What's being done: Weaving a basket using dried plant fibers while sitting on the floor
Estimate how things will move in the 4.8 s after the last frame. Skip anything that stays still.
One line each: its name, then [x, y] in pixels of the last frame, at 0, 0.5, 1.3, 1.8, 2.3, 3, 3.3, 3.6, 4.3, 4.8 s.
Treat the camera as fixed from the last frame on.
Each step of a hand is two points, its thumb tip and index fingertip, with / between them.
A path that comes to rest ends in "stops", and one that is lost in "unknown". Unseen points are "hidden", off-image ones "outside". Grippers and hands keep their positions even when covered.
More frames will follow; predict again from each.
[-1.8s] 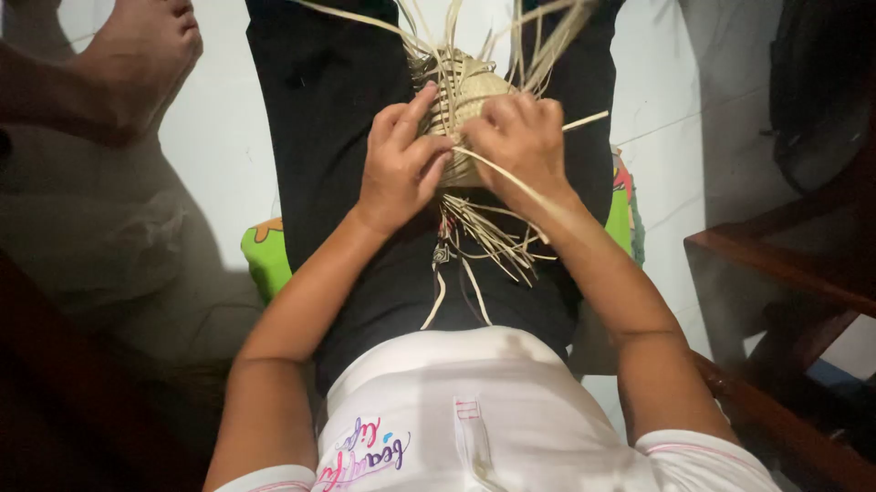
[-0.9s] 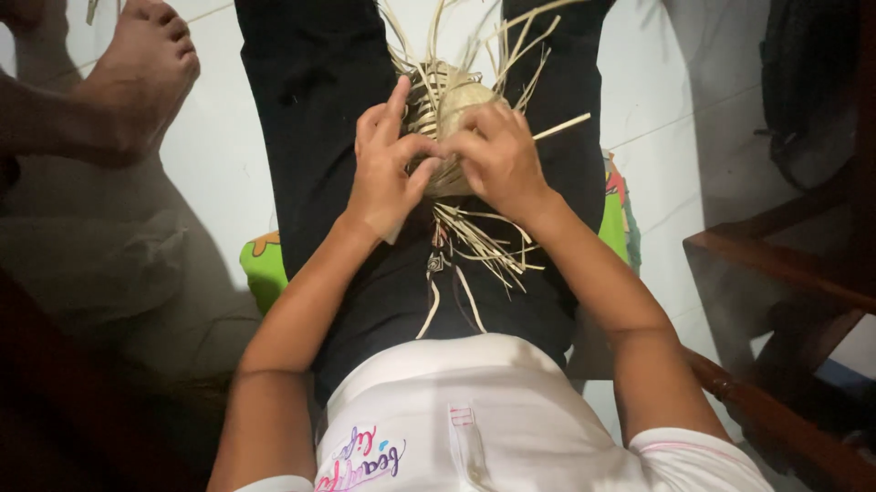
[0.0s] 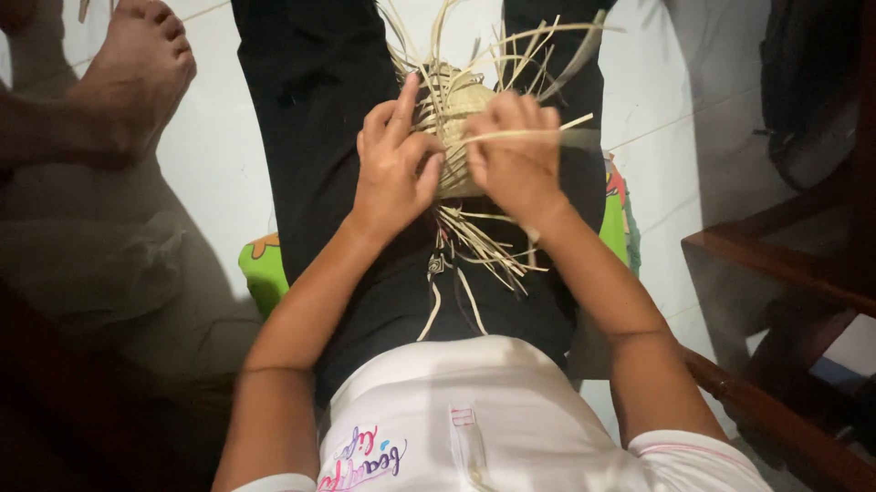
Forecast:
left hand: [434, 154]/[433, 154] [435, 156]/[437, 149] [439, 151]/[436, 133] [441, 147]/[432, 137] [438, 140]/[428, 86] [445, 142]/[442, 133] [443, 141]/[436, 134] [440, 134]/[436, 133] [449, 131]/[447, 127] [439, 128]/[427, 95]
right hand: [480, 138]/[476, 143] [503, 112]/[486, 116] [528, 73]/[528, 69] [455, 119]/[458, 122] [533, 73]/[531, 70] [472, 111]/[467, 121] [444, 121]/[452, 116] [475, 112]/[473, 115] [458, 117]/[449, 109] [483, 89]/[495, 94]

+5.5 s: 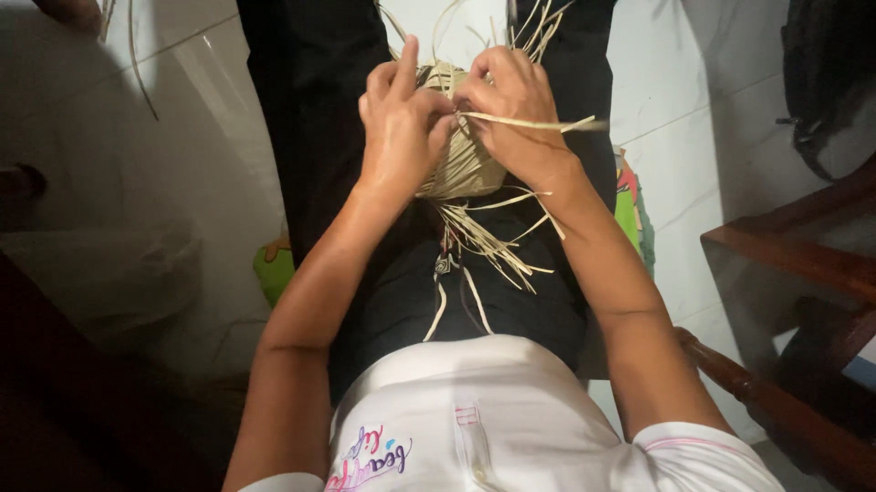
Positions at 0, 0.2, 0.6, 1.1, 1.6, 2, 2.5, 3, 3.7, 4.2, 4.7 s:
partly woven straw basket: [458, 131] [458, 130] [460, 132] [465, 132] [467, 128] [460, 126] [462, 117] [445, 124] [440, 132] [444, 131] [428, 134]
left hand: [451, 124]/[445, 117] [443, 116]/[438, 118] [442, 114]/[445, 107] [451, 93]/[447, 112] [447, 98]/[429, 67] [455, 100]/[436, 91] [453, 133]/[437, 86] [429, 143]/[413, 107] [419, 77]/[459, 45] [408, 148]/[399, 115] [413, 134]/[416, 129]
right hand: [459, 107]/[464, 100] [467, 99]/[468, 99] [471, 82]/[467, 73] [477, 75]/[477, 83] [684, 72]/[669, 64] [495, 143]/[496, 148] [515, 147]/[516, 137] [491, 154]/[496, 152] [523, 171]/[516, 146] [529, 177]/[521, 163] [449, 140]/[456, 96]

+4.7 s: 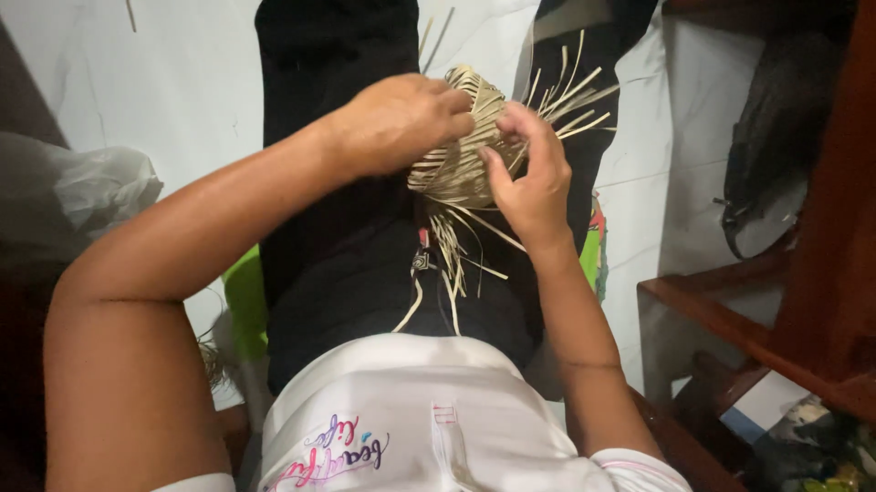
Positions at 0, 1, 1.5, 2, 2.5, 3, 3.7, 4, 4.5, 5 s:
partly woven straw basket: [463, 139] [459, 129] [451, 126] [443, 126] [440, 128] [442, 132] stops
right hand: [481, 151]/[506, 112] [481, 133]/[488, 133] [477, 147]/[486, 148] [460, 136]/[467, 145] [438, 146]/[444, 145] [449, 150]/[456, 145] [448, 149]/[454, 146] [443, 149]/[448, 148] [445, 139]/[454, 149] [446, 143]/[456, 149]

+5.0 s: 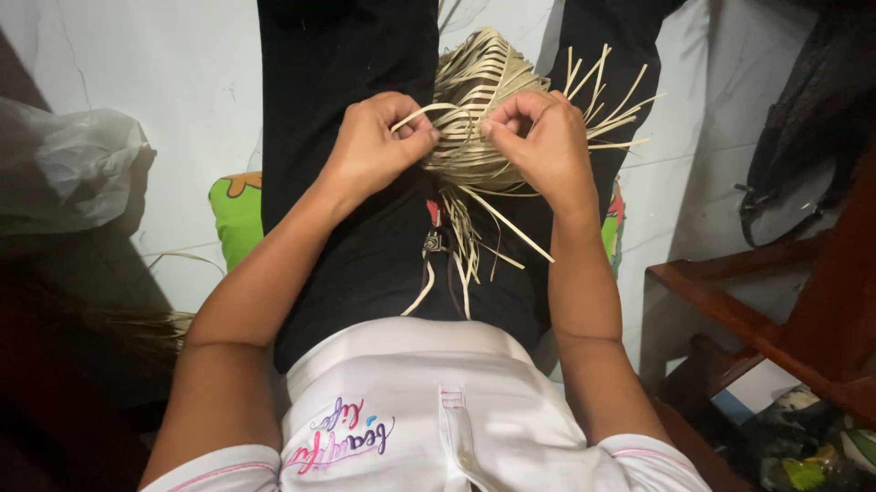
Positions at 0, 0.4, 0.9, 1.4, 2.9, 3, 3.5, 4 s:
partly woven straw basket: [485, 112] [485, 113] [485, 112] [486, 112] [501, 109] [501, 109] [513, 110] [516, 109]
left hand: [433, 134]/[423, 142] [421, 141]/[419, 145] [429, 141]/[428, 145] [445, 129]/[446, 129] [452, 127]/[449, 115] [451, 127]/[450, 115] [455, 136]/[464, 138] [488, 135]/[487, 123]
right hand: [482, 124]/[493, 132] [482, 126]/[491, 129] [481, 126]/[491, 126] [484, 126]/[492, 126] [490, 129]/[506, 130] [490, 130]/[504, 134] [614, 102]/[618, 111] [682, 76]/[691, 77]

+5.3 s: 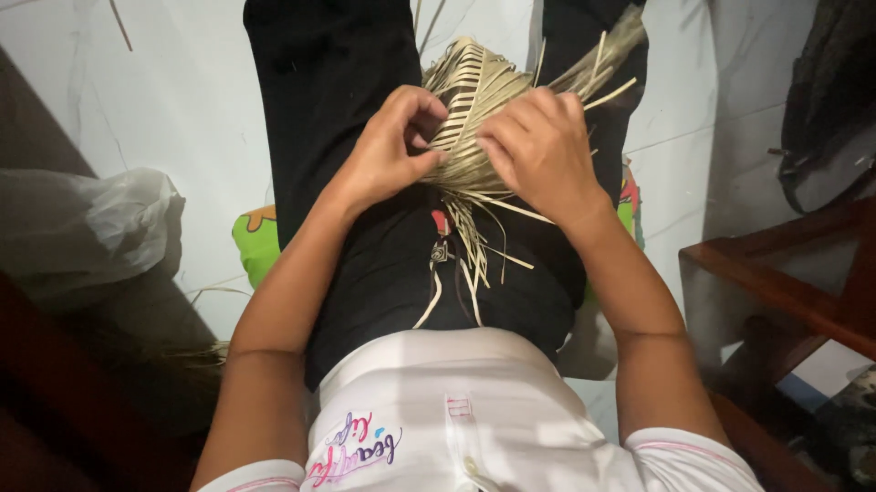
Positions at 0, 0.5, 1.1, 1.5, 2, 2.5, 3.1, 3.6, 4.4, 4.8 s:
partly woven straw basket: [474, 118] [467, 121] [479, 140] [509, 190] [509, 139] [492, 131] [515, 131] [514, 136] [526, 149] [502, 146]
left hand: [439, 157]/[443, 121] [445, 155]/[438, 126] [414, 151]/[435, 123] [494, 133]/[527, 76] [483, 49]/[529, 34] [468, 28]/[487, 38] [582, 132]/[583, 28] [570, 40]/[577, 10] [501, 133]/[513, 70] [541, 183]/[586, 79]
right hand: [479, 139]/[486, 135] [482, 144]/[478, 131] [492, 174]/[501, 167] [808, 124]/[805, 125] [545, 166]/[533, 156] [543, 139]/[528, 141] [657, 163]/[642, 151] [539, 173]/[562, 129] [547, 106]/[586, 59] [718, 115]/[809, 67]

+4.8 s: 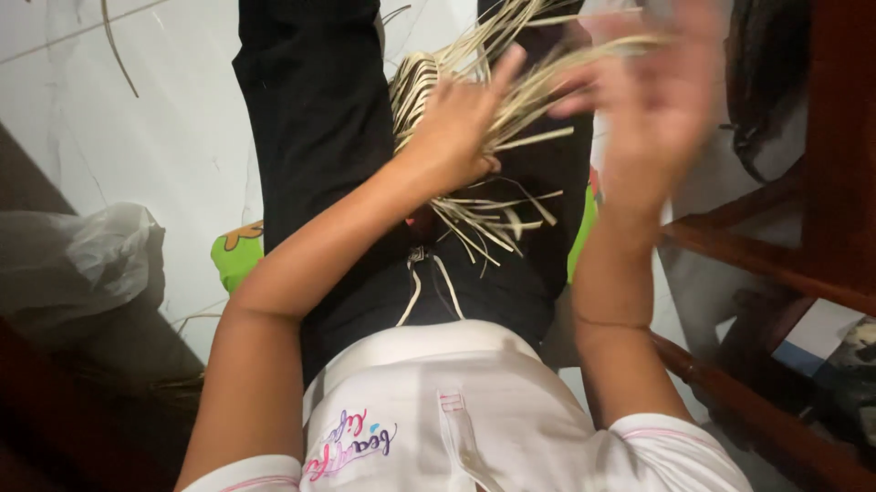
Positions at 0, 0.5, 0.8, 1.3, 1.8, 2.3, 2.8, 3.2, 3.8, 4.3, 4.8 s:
partly woven straw basket: [441, 120] [454, 115] [447, 125] [438, 117] [440, 138] [447, 129] [443, 125] [436, 121] stops
left hand: [492, 161]/[511, 55] [619, 60]/[571, 65] [452, 37]/[446, 27] [429, 180]/[432, 132] [470, 142]/[452, 136] [432, 167]/[450, 112] [483, 122]/[499, 76] [496, 135]/[546, 68] [428, 182]/[419, 175] [426, 181]/[420, 176] [425, 176]/[423, 167]
right hand: [611, 55]/outside [475, 173]/[490, 178] [475, 163]/[475, 150] [472, 177]/[481, 177] [448, 207]/[458, 181] [448, 177]/[449, 173] [482, 162]/[501, 174] [474, 170]/[481, 147] [436, 170]/[439, 172] [436, 184]/[426, 181] [433, 167]/[439, 165]

